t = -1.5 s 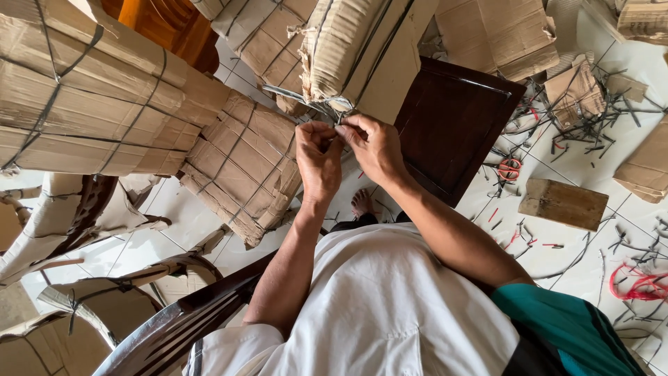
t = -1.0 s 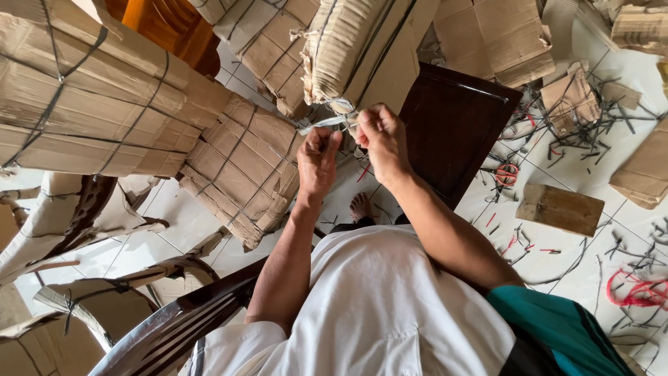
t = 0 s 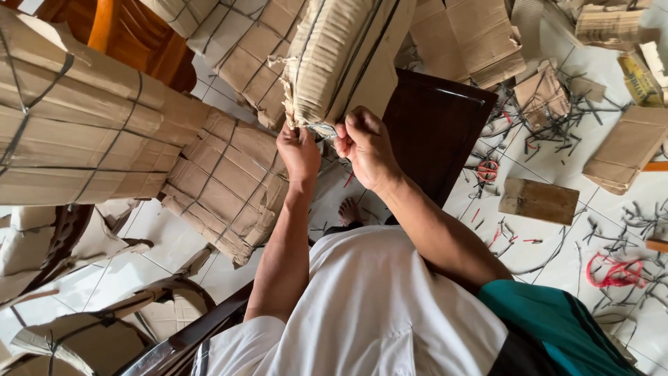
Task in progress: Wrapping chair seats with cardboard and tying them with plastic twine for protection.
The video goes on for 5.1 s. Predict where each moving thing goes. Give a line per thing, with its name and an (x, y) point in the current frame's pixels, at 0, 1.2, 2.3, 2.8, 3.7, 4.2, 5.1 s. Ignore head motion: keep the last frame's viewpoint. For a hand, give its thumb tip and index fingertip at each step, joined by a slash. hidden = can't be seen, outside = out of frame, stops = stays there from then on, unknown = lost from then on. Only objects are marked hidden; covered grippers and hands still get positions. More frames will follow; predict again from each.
dark wooden chair with cardboard-wrapped backrest: (361, 75) (384, 77) (371, 75) (373, 59) (358, 77) (369, 77) (309, 76)
knotted grey plastic twine: (322, 128) (347, 131) stops
left hand: (299, 117)/(306, 135) (309, 143)/(332, 135) (339, 114)/(324, 109) (345, 112)/(324, 111) (388, 172)/(370, 170) (485, 187)/(466, 184) (438, 214)/(426, 213)
right hand: (348, 115)/(348, 123) (377, 145)/(373, 145) (468, 155)/(461, 162) (465, 146)/(460, 153) (525, 151)/(516, 158) (558, 170)/(548, 176) (526, 180)/(519, 184)

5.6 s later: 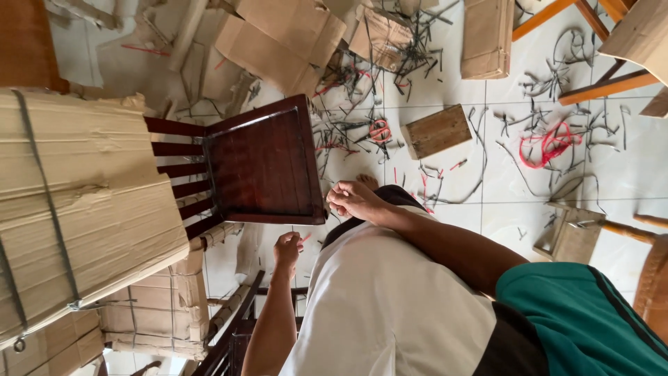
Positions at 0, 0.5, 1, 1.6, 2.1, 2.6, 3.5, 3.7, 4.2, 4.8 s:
folded brown cardboard sheet: (487, 37) (487, 37) (487, 37) (487, 37) (487, 37) (421, 41) (244, 111) (257, 190) (255, 230) (244, 176)
left hand: (298, 234)/(295, 233) (307, 249)/(304, 249) (326, 197)/(324, 200) (394, 87)/(388, 96) (375, 115)/(370, 124) (395, 145)/(394, 153) (275, 216)/(272, 209) (230, 257)/(212, 264) (222, 223)/(221, 209) (247, 245)/(217, 244)
right hand: (330, 197)/(330, 200) (345, 183)/(344, 186) (437, 80)/(430, 85) (490, 57)/(490, 59) (484, 56)/(501, 59) (426, 81)/(429, 85) (339, 139)/(357, 120) (335, 169)/(351, 154) (225, 181)/(194, 209) (227, 137)/(223, 122)

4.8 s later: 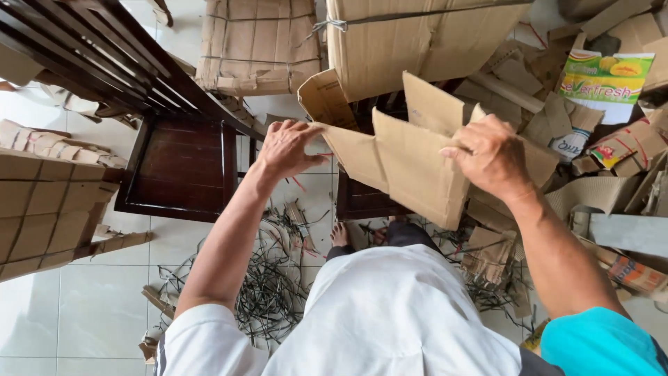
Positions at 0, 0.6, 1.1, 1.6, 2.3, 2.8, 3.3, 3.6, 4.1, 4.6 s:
dark wooden chair with cardboard-wrapped backrest: (417, 52) (417, 52) (417, 52) (417, 52) (417, 52) (417, 52) (402, 45) (395, 45) (390, 56) (400, 70)
folded brown cardboard sheet: (391, 157) (427, 138) (417, 141) (410, 131) (387, 103) (392, 87) (392, 105) (389, 102) (387, 105) (396, 110)
left hand: (325, 160)/(328, 129) (349, 121)/(349, 113) (337, 131)/(333, 133) (330, 109)/(328, 111) (312, 89)/(303, 80) (324, 73)/(310, 47) (351, 96)/(329, 66) (347, 87)/(334, 62) (344, 89)/(337, 65) (341, 116)/(322, 103)
right hand: (443, 153)/(458, 150) (499, 113)/(506, 116) (511, 124)/(524, 112) (501, 135)/(521, 132) (476, 76)/(491, 66) (488, 66)/(507, 40) (459, 74)/(479, 49) (457, 73)/(464, 58) (459, 80)/(458, 69) (459, 88)/(467, 65)

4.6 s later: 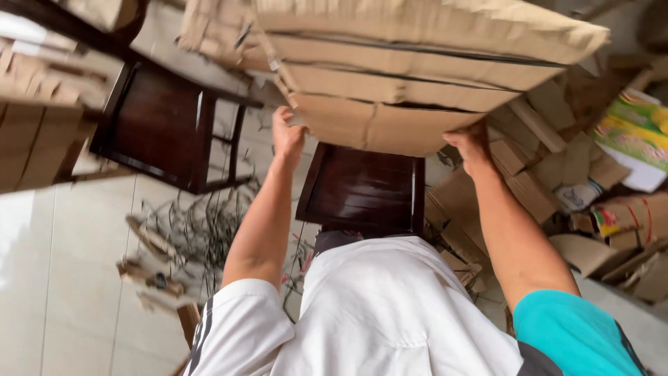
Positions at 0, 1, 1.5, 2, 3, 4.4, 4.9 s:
dark wooden chair with cardboard-wrapped backrest: (391, 89) (388, 73) stops
long black plastic twine strip: hidden hidden hidden hidden (215, 233) (294, 124) (263, 102)
left hand: (307, 130)/(292, 110) (250, 289)/(253, 284) (243, 309)/(245, 305) (239, 301)/(236, 301) (222, 295)/(220, 292) outside outside
right hand: (438, 137)/(459, 110) (286, 244)/(288, 232) (241, 249)/(241, 243) (253, 239)/(253, 235) (216, 233)/(213, 236) (416, 246)/(406, 245) (367, 246)/(355, 248)

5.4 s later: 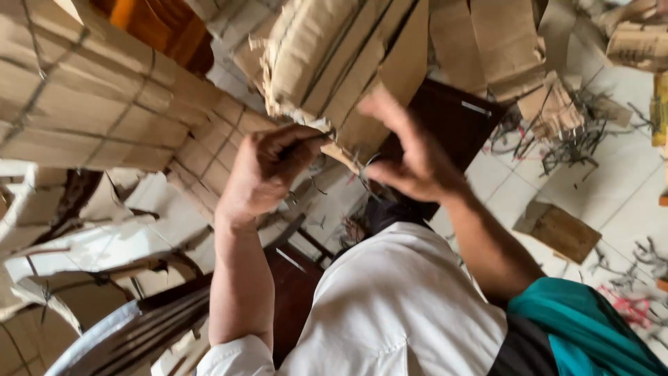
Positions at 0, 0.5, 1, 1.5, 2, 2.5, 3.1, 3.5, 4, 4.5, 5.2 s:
long black plastic twine strip: (350, 157) (337, 57) (317, 7) outside outside outside (429, 23) (418, 9) outside (417, 26) (424, 24)
left hand: (318, 137)/(329, 138) (313, 16)/(323, 16) outside outside outside outside (297, 43)/(298, 48) (277, 43)/(277, 56) outside/(289, 2) (294, 57)/(297, 61) (279, 101)/(283, 104)
right hand: (371, 163)/(382, 93) (347, 83)/(349, 21) (318, 44)/(320, 30) (358, 37)/(347, 49) (508, 34)/(499, 34) outside (439, 57)/(432, 56) (413, 44)/(401, 52) (459, 40)/(452, 42) (408, 74)/(397, 83) (385, 112)/(373, 118)

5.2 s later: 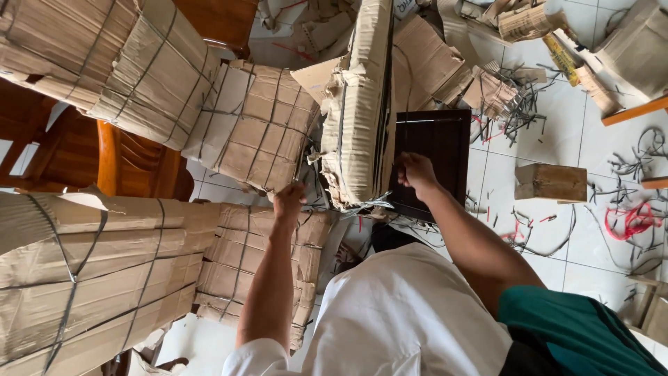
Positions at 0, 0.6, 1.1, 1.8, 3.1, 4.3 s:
dark wooden chair with cardboard-wrapped backrest: (371, 125) (371, 125) (371, 125) (371, 125) (371, 125) (391, 117)
folded brown cardboard sheet: (389, 141) (389, 141) (389, 141) (389, 141) (389, 141) (331, 85)
long black plastic twine strip: (406, 73) (402, 69) (397, 99) (397, 113) (418, 70) (321, 94)
left hand: (301, 186)/(305, 187) (301, 187)/(301, 187) (310, 224)/(314, 221) (276, 208)/(280, 206) (235, 149)/(241, 145) (209, 77)/(213, 74)
right hand: (404, 153)/(395, 163) (407, 137)/(399, 145) (408, 180)/(402, 187) (402, 158)/(392, 167) (440, 109)/(427, 113) (429, 66)/(422, 70)

